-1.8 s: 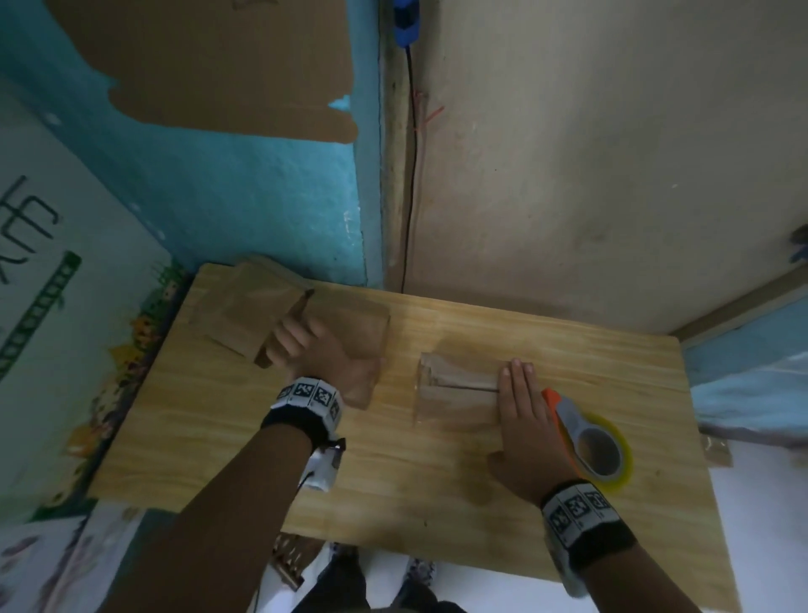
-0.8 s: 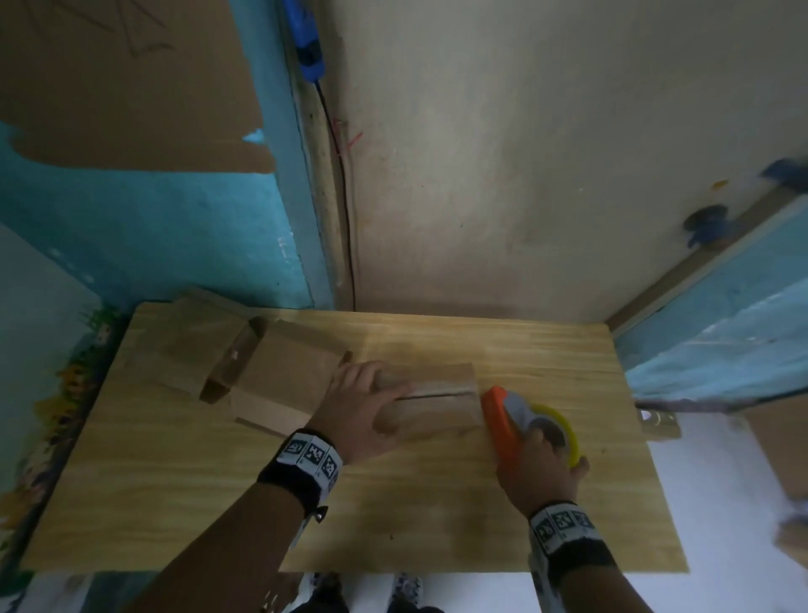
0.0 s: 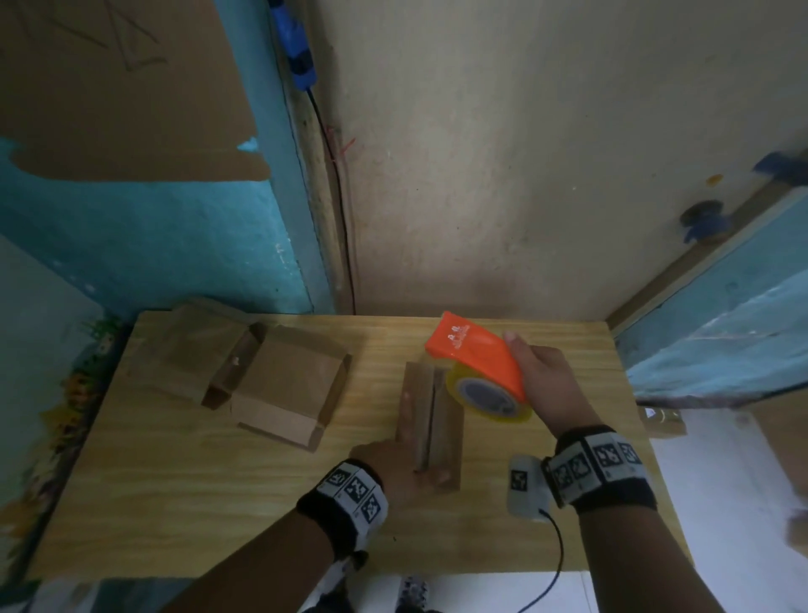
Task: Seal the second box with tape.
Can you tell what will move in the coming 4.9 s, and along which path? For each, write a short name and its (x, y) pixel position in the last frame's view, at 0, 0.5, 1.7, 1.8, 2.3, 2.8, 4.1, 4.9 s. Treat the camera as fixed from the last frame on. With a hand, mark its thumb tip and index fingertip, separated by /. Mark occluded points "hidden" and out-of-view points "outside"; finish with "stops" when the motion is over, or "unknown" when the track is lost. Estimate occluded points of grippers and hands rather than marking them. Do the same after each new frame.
taped brown cardboard box: (432, 426) (438, 439) stops
orange tape dispenser with tape roll: (481, 367) (431, 382) (484, 370) (479, 369) (448, 376) (422, 382) (423, 383) (434, 380)
left hand: (452, 478)/(410, 392) (386, 387)/(395, 392) (371, 358)/(352, 353) (374, 360)/(360, 368) (399, 399)/(360, 380) (392, 419)/(397, 404) (413, 410)/(418, 417) (418, 432)/(427, 416)
right hand: (508, 329)/(509, 380) (435, 339)/(456, 379) (499, 329)/(516, 370) (494, 328)/(504, 370) (456, 337)/(479, 379) (420, 346)/(454, 377) (424, 344)/(457, 377) (440, 338)/(462, 373)

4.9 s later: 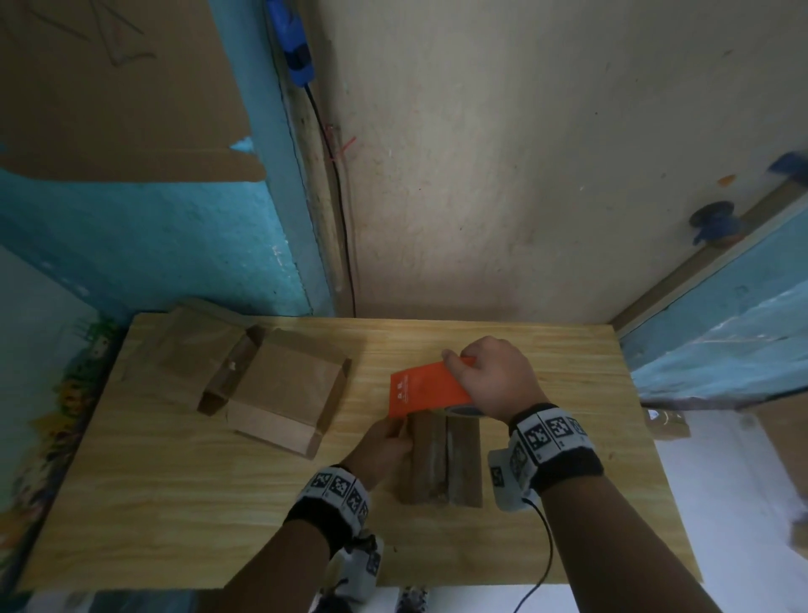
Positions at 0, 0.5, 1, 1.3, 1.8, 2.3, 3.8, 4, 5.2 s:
taped brown cardboard box: (442, 452) (441, 456) (448, 457) (460, 457) (459, 437) stops
orange tape dispenser with tape roll: (436, 389) (420, 389) (437, 390) (478, 392) (515, 401) (553, 432) (565, 447) (557, 443) (522, 435)
left hand: (419, 441)/(428, 423) (454, 422)/(428, 402) (455, 425)/(437, 417) (467, 429)/(449, 413) (469, 419)/(444, 388) (468, 419)/(444, 396) (457, 392)/(437, 400) (460, 398)/(432, 396) (460, 403)/(444, 407)
right hand: (442, 345)/(465, 381) (424, 350)/(452, 381) (434, 357)/(458, 372) (464, 369)/(503, 388) (504, 375)/(533, 406) (563, 413)/(566, 443) (550, 444)/(567, 459) (537, 437)/(561, 451) (497, 419)/(542, 440)

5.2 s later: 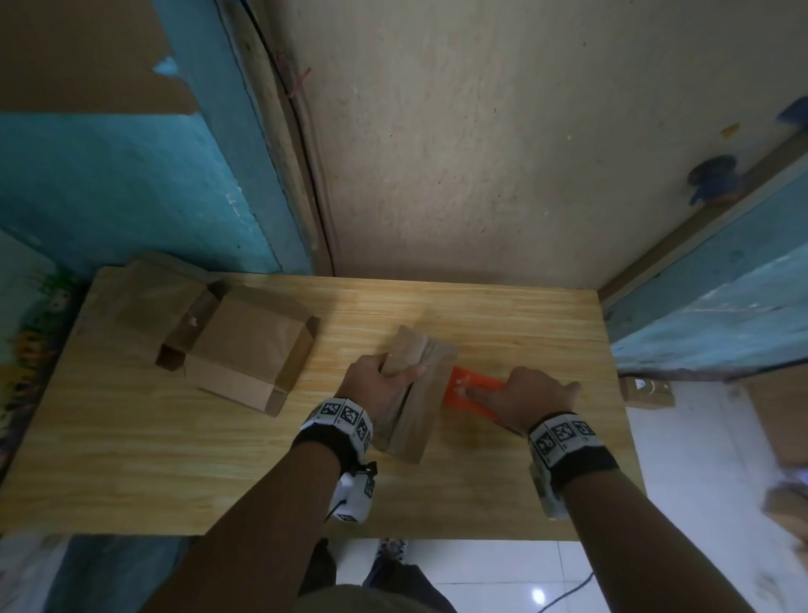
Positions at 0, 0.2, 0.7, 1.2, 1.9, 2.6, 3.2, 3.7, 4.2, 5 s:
taped brown cardboard box: (414, 393) (413, 394) (410, 398) (396, 386) (385, 393) stops
orange tape dispenser with tape roll: (486, 397) (484, 396) (481, 407) (498, 399) (419, 410) (400, 413) (424, 421) (410, 411) (405, 410) (401, 405)
left hand: (423, 364)/(410, 367) (425, 362)/(406, 369) (417, 361)/(407, 364) (386, 344)/(389, 323) (353, 391)/(367, 383) (332, 395)/(300, 374) (275, 393)/(253, 373) (286, 419)/(263, 420) (351, 433)/(321, 428) (368, 430)/(367, 434)
right hand: (461, 381)/(507, 403) (459, 380)/(508, 401) (463, 390)/(508, 421) (492, 370)/(510, 427) (401, 394)/(433, 415) (382, 400)/(418, 421) (407, 400)/(435, 426) (384, 398)/(423, 414) (388, 393)/(416, 413) (382, 388)/(412, 408)

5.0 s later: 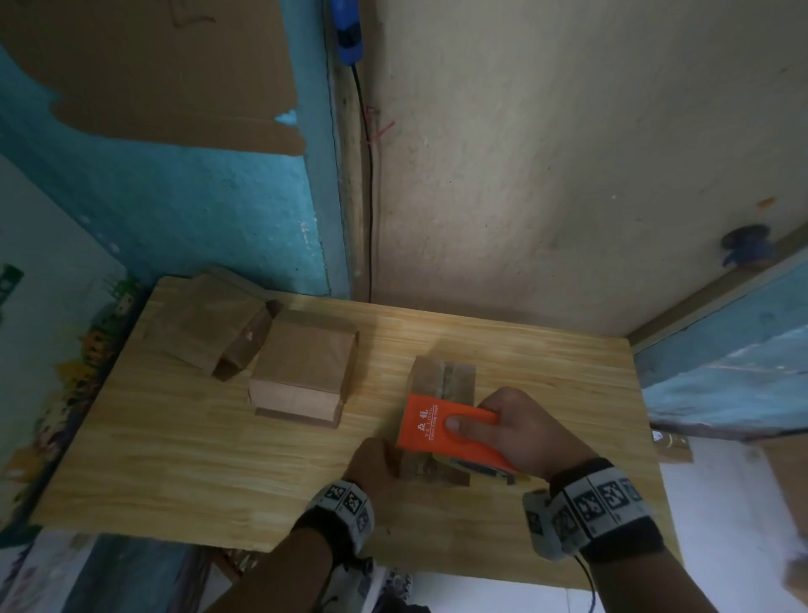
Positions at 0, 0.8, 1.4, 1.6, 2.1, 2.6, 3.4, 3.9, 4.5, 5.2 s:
taped brown cardboard box: (437, 418) (446, 418) (455, 421) (454, 423) (454, 424) (454, 421) (454, 418) (452, 420) (443, 414) (451, 387)
orange tape dispenser with tape roll: (458, 436) (485, 445) (549, 477) (576, 484) (561, 486) (582, 487) (504, 460) (551, 456) (560, 488) (560, 488)
left hand: (407, 457)/(404, 462) (452, 484)/(425, 378) (431, 472)/(430, 379) (438, 480)/(431, 380) (439, 482)/(431, 380) (439, 482)/(432, 380) (434, 469)/(437, 375) (447, 484)/(430, 373) (447, 433)/(376, 388) (447, 443)/(397, 356)
right hand: (444, 417)/(466, 439) (466, 430)/(506, 450) (534, 474)/(552, 489) (556, 484)/(571, 487) (542, 494)/(565, 483) (567, 497)/(584, 487) (469, 455)/(500, 448) (531, 450)/(551, 474) (451, 438)/(477, 430) (463, 422)/(461, 416)

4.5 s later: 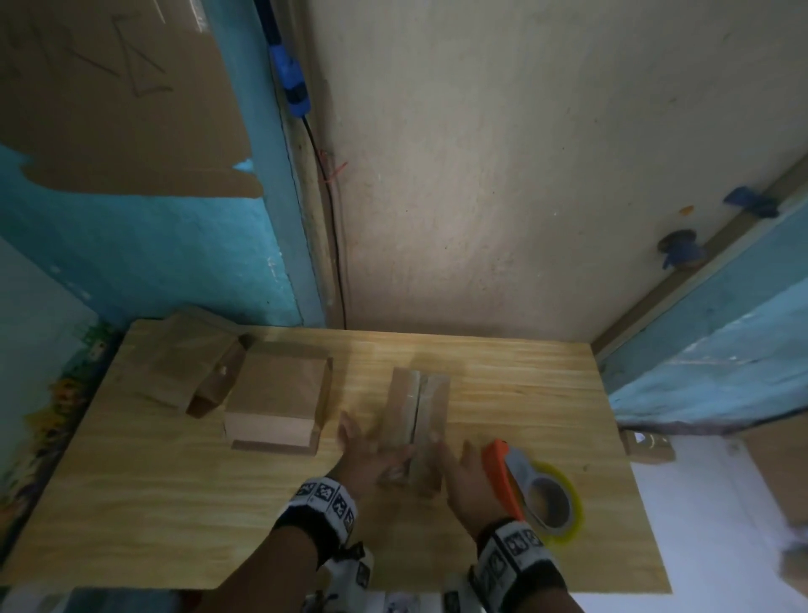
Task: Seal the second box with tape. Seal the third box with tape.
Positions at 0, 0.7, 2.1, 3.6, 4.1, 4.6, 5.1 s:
taped brown cardboard box: (414, 428) (419, 400) (403, 374) (396, 373) stops
plain brown cardboard box: (279, 398) (279, 398) (279, 398) (261, 407) (273, 420) (359, 455) (413, 455)
left hand: (418, 446)/(350, 410) (416, 454)/(367, 376) (373, 367)/(357, 346) (216, 344)/(226, 351) (242, 377)/(236, 362) (338, 451)/(342, 416) (398, 452)/(407, 442)
right hand: (424, 451)/(451, 443) (431, 432)/(432, 428) (429, 379)/(432, 368) (281, 396)/(302, 415) (284, 443)/(315, 376) (388, 482)/(394, 411) (425, 476)/(442, 423)

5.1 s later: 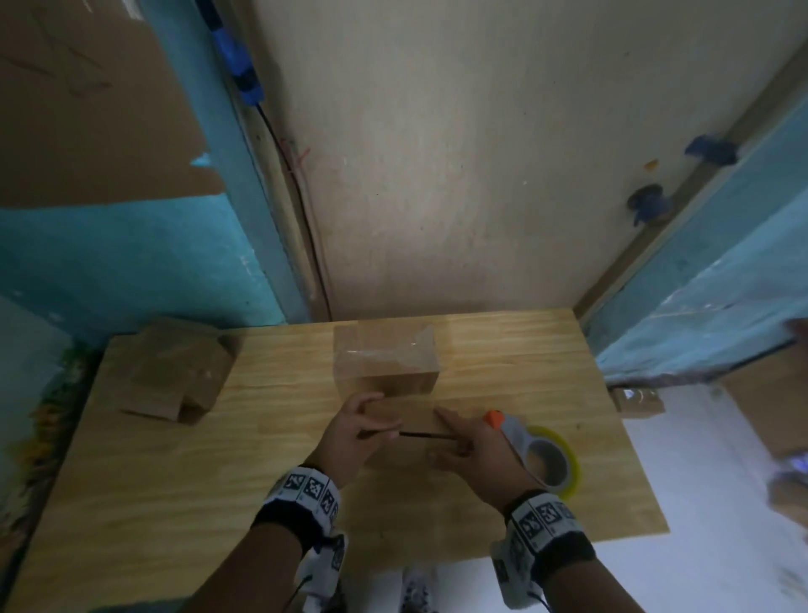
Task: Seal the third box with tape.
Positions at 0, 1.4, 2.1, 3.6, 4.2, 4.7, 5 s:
orange tape dispenser with tape roll: (535, 455) (518, 448) (492, 419) (431, 419) (425, 420) (423, 412) (448, 411)
left hand: (395, 434)/(403, 423) (395, 430)/(392, 429) (394, 432)/(393, 434) (369, 387)/(382, 401) (379, 415)/(390, 414) (343, 414)/(345, 410) (300, 417)/(300, 415)
right hand: (424, 453)/(435, 401) (495, 442)/(530, 450) (515, 414)/(505, 430) (451, 370)/(452, 407) (442, 370)/(445, 409) (441, 364)/(449, 405) (462, 367)/(470, 404)

